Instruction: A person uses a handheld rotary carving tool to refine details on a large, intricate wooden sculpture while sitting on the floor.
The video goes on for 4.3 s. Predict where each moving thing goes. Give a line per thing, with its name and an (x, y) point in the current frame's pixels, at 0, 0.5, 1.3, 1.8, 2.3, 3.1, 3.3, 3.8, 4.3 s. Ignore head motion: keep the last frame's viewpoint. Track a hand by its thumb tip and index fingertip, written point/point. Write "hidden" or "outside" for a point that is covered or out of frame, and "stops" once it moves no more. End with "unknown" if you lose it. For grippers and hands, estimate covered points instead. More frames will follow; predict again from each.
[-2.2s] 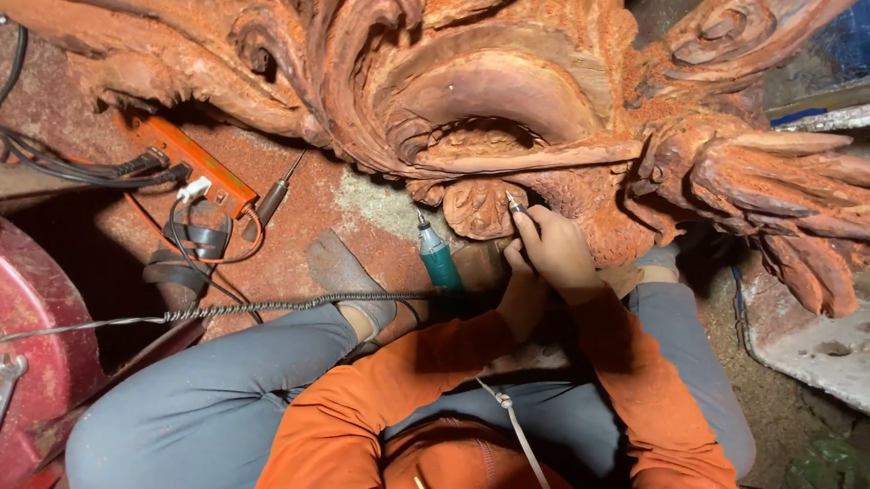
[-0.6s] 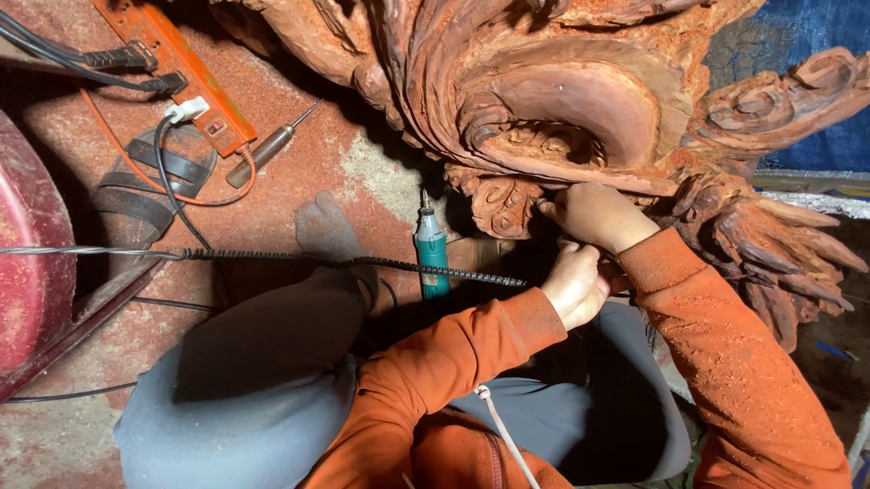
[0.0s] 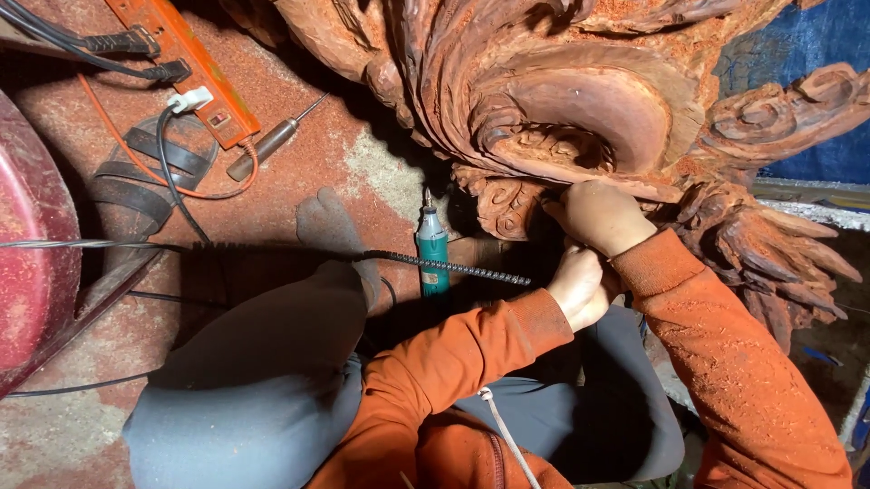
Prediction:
black rotary carving handpiece: (571, 244) (560, 254) (505, 252) (529, 270) (530, 265) (524, 267) (518, 272) (502, 292) (494, 282)
left hand: (606, 235)/(613, 231) (607, 265)/(603, 257) (504, 258)/(505, 255) (537, 274)/(526, 271) (534, 274)/(521, 268) (521, 285)/(512, 276) (520, 294)/(507, 279) (482, 399)/(494, 360) outside
right hand: (548, 209)/(570, 216) (551, 232)/(567, 246) (515, 227)/(502, 245) (546, 231)/(524, 244) (550, 232)/(523, 241) (538, 241)/(516, 257) (536, 239)/(509, 257) (536, 234)/(511, 257) (524, 229)/(503, 254)

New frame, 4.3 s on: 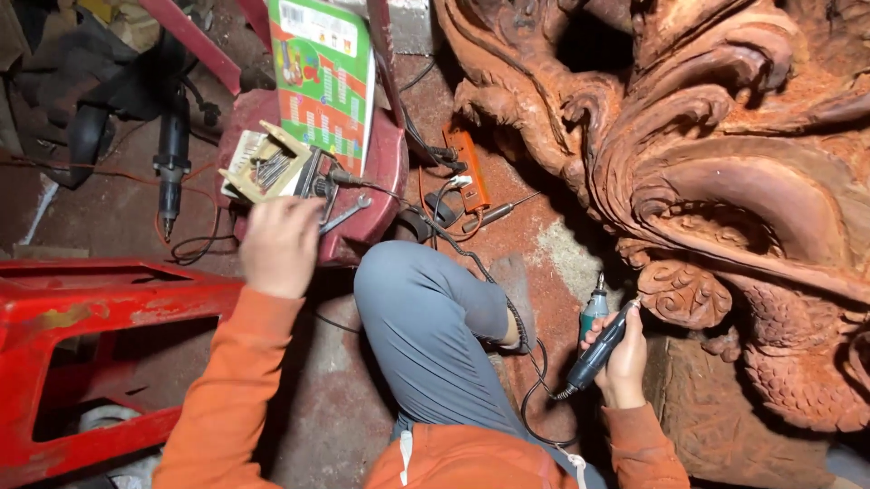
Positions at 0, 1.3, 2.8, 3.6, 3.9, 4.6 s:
black rotary carving handpiece: (600, 349) (591, 347) (598, 364) (615, 370) stops
small beige box of carving bits: (268, 166) (268, 166) (499, 245) (586, 323) (577, 336) (573, 343)
left hand: (312, 220)/(319, 203) (325, 184)/(327, 188) (481, 291)/(473, 235) (571, 363)/(577, 320) (570, 346)/(577, 316) (564, 318)/(571, 317)
right hand: (636, 310)/(612, 326) (625, 308)/(601, 324) (602, 325)/(599, 317) (621, 334)/(614, 311) (609, 338)/(604, 319) (597, 340)/(594, 318)

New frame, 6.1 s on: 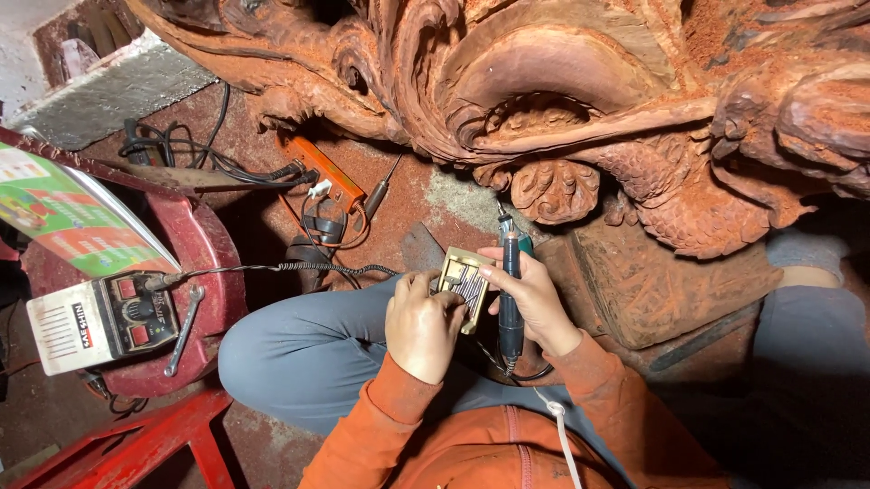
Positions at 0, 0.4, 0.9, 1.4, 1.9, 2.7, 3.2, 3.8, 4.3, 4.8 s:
black rotary carving handpiece: (510, 299) (508, 296) (512, 293) (512, 291) (509, 292) (509, 294) (501, 309) (486, 316) (487, 315) (484, 337)
small beige box of carving bits: (464, 287) (462, 285) (469, 279) (470, 274) (467, 272) (464, 278) (435, 294) (104, 328) (59, 344) (59, 344)
left hand: (462, 308)/(458, 305) (460, 308)/(454, 305) (463, 304)/(458, 302) (463, 306)/(458, 305) (458, 300)/(453, 297) (448, 334)/(445, 329) (440, 336)/(433, 332) (130, 357)/(117, 347) (191, 359)/(220, 344) (449, 322)/(483, 326)
right hand: (480, 269)/(485, 252) (477, 270)/(484, 251) (481, 266)/(490, 250) (481, 261)/(491, 245) (479, 264)/(492, 245) (489, 258)/(492, 242) (482, 271)/(480, 251) (464, 276)/(457, 260) (473, 271)/(459, 266) (468, 354)/(478, 350)

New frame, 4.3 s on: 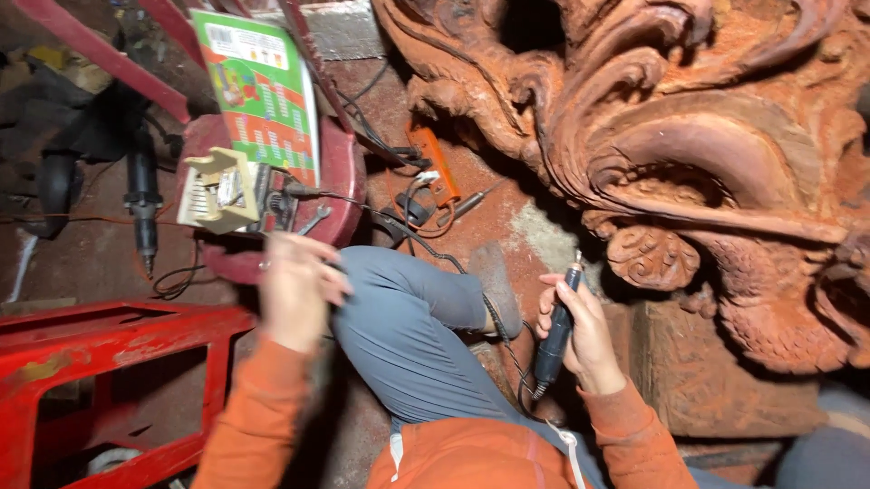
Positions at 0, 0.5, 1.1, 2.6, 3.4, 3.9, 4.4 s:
black rotary carving handpiece: (559, 329) (550, 346) (541, 326) (548, 346) (536, 326) stops
left hand: (311, 252)/(335, 252) (511, 325)/(534, 344) (505, 308)/(520, 329) (304, 205)/(307, 213) (522, 297)/(544, 293) (528, 306)/(545, 302) (512, 305)/(554, 254)
right hand: (563, 285)/(547, 278) (555, 345)/(560, 348) (534, 303)/(534, 327) (519, 335)/(534, 354) (522, 335)/(526, 353) (518, 336)/(524, 360) (513, 333)/(523, 358)

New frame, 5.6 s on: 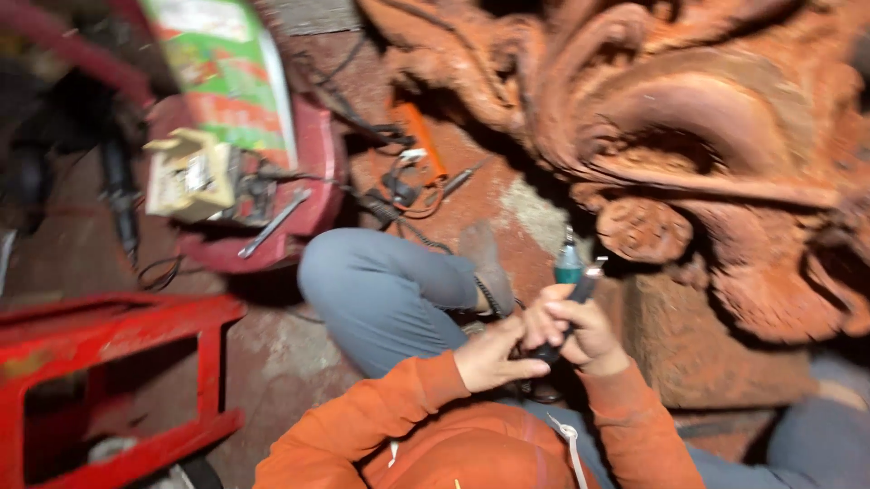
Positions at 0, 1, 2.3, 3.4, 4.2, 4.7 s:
black rotary carving handpiece: (565, 316) (557, 311) (576, 296) (592, 288) stops
left hand: (551, 369)/(536, 345) (253, 188)/(264, 150) (303, 206)/(315, 170) (584, 302)/(581, 272) (573, 301)/(571, 274) (575, 300)/(577, 274)
right hand: (549, 306)/(569, 328) (554, 283)/(568, 301) (595, 256)/(581, 278) (613, 251)/(588, 277) (598, 250)/(585, 281) (608, 251)/(589, 276)

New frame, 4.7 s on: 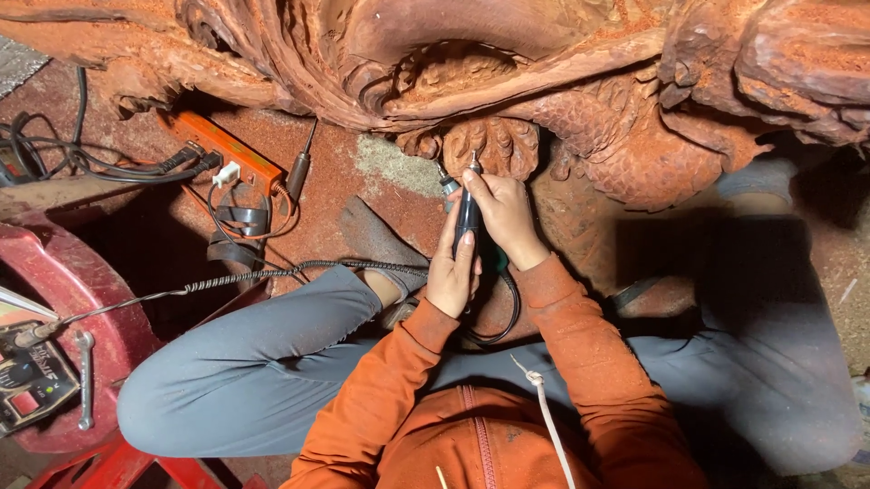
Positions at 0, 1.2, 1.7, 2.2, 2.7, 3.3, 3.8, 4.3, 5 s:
black rotary carving handpiece: (466, 217) (466, 217) (449, 218) (444, 215) (462, 212) (487, 201) (491, 196) (490, 195) (493, 202)
left hand: (464, 232)/(456, 199) (466, 234)/(460, 200) (450, 228)/(446, 194) (448, 225)/(448, 192) (462, 224)/(460, 188) (491, 224)/(470, 189) (499, 221)/(476, 183) stops
right hand: (460, 170)/(460, 204) (463, 171)/(450, 194) (450, 170)/(449, 201) (455, 169)/(457, 202) (476, 163)/(475, 202) (477, 150)/(464, 188) (483, 148)/(472, 181) (488, 151)/(475, 177) (492, 156)/(482, 182)

